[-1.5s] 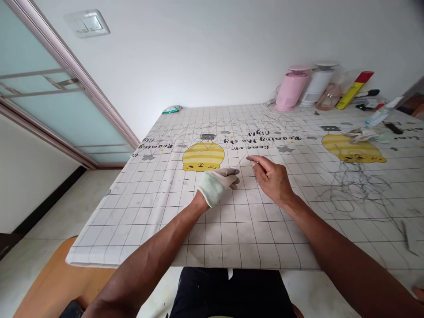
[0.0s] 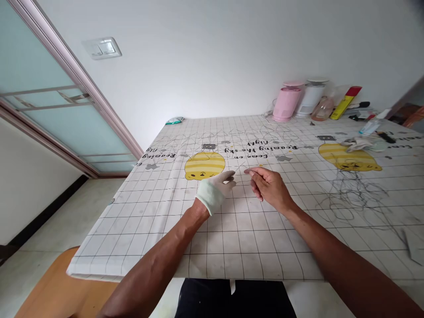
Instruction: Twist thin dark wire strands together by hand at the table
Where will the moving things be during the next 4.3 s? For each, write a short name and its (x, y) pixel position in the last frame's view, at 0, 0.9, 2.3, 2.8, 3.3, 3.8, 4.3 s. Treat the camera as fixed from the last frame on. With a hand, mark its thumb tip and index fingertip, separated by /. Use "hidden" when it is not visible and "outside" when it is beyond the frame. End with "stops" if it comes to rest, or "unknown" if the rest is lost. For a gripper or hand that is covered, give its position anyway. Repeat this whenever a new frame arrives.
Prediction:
small coil of thin dark wire: (246, 171) (245, 173) (239, 178) (241, 178) (265, 169) (314, 148) (308, 147)
left hand: (233, 181)/(234, 173) (232, 185)/(232, 194) (232, 179)/(236, 178) (231, 175)/(234, 176) (231, 176)/(234, 182) (235, 181)/(238, 186) (235, 183)/(237, 184)
right hand: (249, 172)/(243, 173) (249, 173)/(243, 175) (244, 179)/(238, 182) (245, 178)/(239, 181) (270, 172)/(264, 173) (316, 149)/(313, 151) (305, 147)/(305, 149)

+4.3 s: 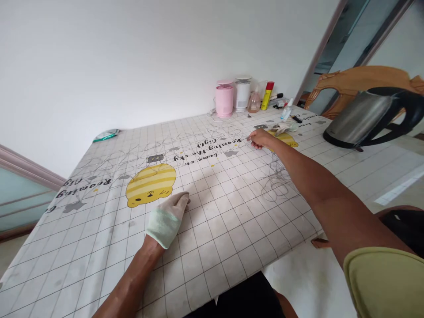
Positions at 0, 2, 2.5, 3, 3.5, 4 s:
thin dark wire strand: hidden hidden hidden (293, 130) (203, 167) (182, 191)
left hand: (185, 196)/(190, 195) (191, 200)/(192, 196) (192, 200)/(193, 197) (192, 199)/(193, 196) (192, 196)/(190, 185) (183, 193)/(188, 203)

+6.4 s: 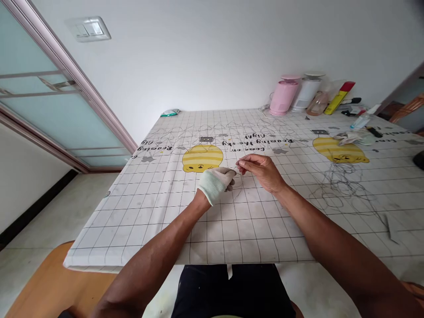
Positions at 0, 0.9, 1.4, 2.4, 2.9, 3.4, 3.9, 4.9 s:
thin dark wire strand: (237, 169) (233, 167) (238, 174) (244, 175) (241, 174) (247, 175) (254, 167) (249, 170)
left hand: (233, 173)/(238, 178) (225, 170)/(231, 169) (233, 184)/(241, 187) (237, 173)/(243, 175) (233, 170)/(239, 169) (237, 174)/(240, 176) (242, 180)/(245, 161) (239, 180)/(232, 188)
right hand: (240, 163)/(238, 166) (240, 159)/(234, 164) (247, 167)/(243, 168) (259, 168)/(248, 166) (246, 168)/(243, 172) (252, 162)/(253, 169) (259, 162)/(258, 168) (257, 165)/(255, 170)

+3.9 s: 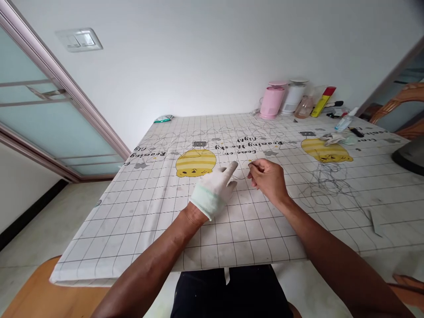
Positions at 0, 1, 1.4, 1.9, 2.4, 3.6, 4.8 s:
thin dark wire strand: (244, 170) (240, 173) (237, 174) (232, 182) (232, 182) (231, 180) (238, 176)
left hand: (233, 183)/(236, 164) (231, 183)/(225, 191) (222, 167)/(220, 159) (226, 176)/(230, 180) (224, 178)/(229, 174) (216, 180)/(223, 179) unknown
right hand: (249, 165)/(248, 171) (246, 168)/(245, 172) (245, 171)/(239, 172) (234, 178)/(233, 176) (236, 177)/(235, 182) (237, 176)/(231, 177) (243, 172)/(243, 176)

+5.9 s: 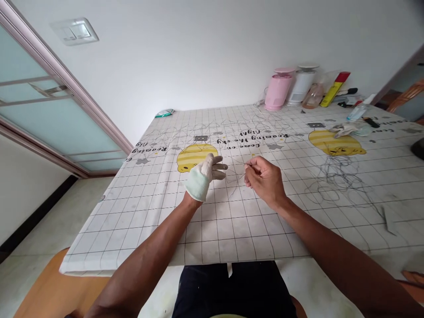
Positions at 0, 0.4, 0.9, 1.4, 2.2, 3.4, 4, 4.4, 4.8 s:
thin dark wire strand: (241, 170) (241, 172) (238, 174) (230, 178) (236, 173) (233, 173) (234, 180) (233, 178) (236, 174)
left hand: (217, 155)/(224, 160) (228, 168)/(230, 162) (223, 166)/(223, 154) (223, 170)/(230, 170) (226, 167)/(229, 166) (222, 166)/(226, 168) (222, 168)/(226, 173) (223, 171)/(226, 177) (226, 173)/(230, 181)
right hand: (245, 167)/(246, 171) (246, 167)/(246, 170) (241, 170)/(242, 174) (235, 178)/(235, 182) (241, 170)/(239, 173) (247, 169)/(242, 157) (241, 181)/(244, 187) (240, 179)/(239, 178) (240, 171)/(241, 175)

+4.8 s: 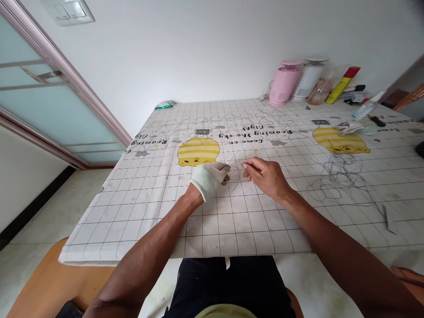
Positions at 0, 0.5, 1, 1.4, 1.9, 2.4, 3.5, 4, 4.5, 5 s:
left hand: (229, 167)/(232, 175) (233, 172)/(235, 179) (236, 174)/(239, 182) (225, 162)/(230, 166) (236, 174)/(236, 171) (235, 177)/(229, 186) (230, 164)/(232, 171) (229, 167)/(235, 168) (230, 168)/(234, 174) (230, 168)/(234, 173)
right hand: (243, 166)/(244, 170) (246, 163)/(242, 159) (248, 167)/(240, 170) (242, 170)/(238, 168) (247, 161)/(243, 166) (250, 165)/(245, 171) (239, 174)/(234, 183) (246, 162)/(242, 169) stops

